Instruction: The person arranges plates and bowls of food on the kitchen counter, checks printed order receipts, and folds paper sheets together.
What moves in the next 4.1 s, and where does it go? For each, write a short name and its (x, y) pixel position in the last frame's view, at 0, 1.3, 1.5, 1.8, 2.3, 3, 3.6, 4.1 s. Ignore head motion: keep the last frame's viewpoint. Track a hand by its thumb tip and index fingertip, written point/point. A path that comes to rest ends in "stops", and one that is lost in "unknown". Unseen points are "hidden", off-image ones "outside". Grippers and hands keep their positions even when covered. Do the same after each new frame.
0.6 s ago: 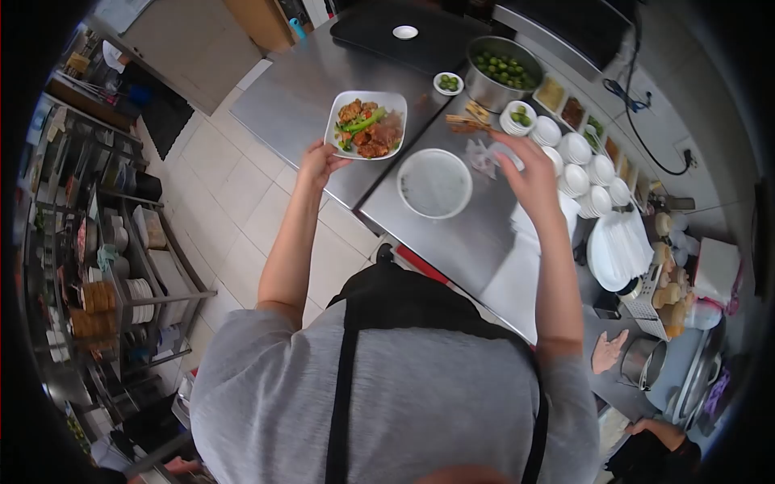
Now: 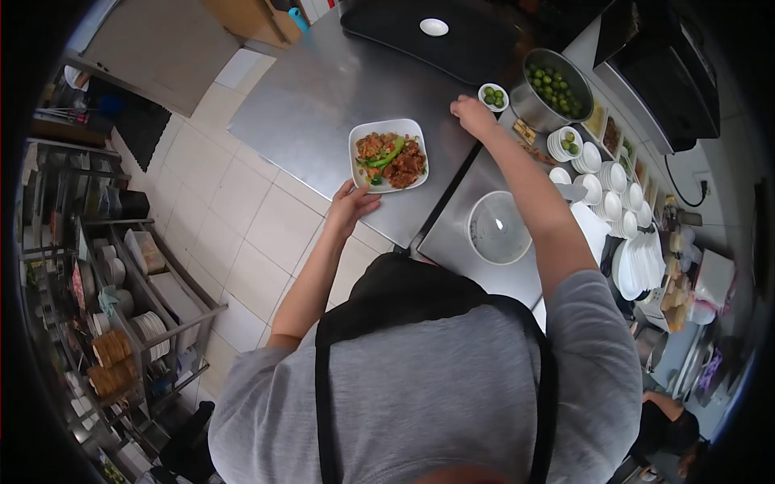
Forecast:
square white bowl of food: (389, 156) (413, 105) stops
large white paper sheets: (540, 315) (540, 315) (540, 315) (558, 306) stops
left hand: (364, 181)/(364, 174) (425, 143)/(424, 132) (552, 232)/(558, 215) (607, 310)/(612, 303) (580, 313)/(591, 298) stops
right hand: (459, 109)/(456, 110) (640, 284)/(647, 277) (620, 335)/(624, 332) (595, 319)/(599, 314) (604, 320)/(611, 314) (607, 315)/(609, 315) stops

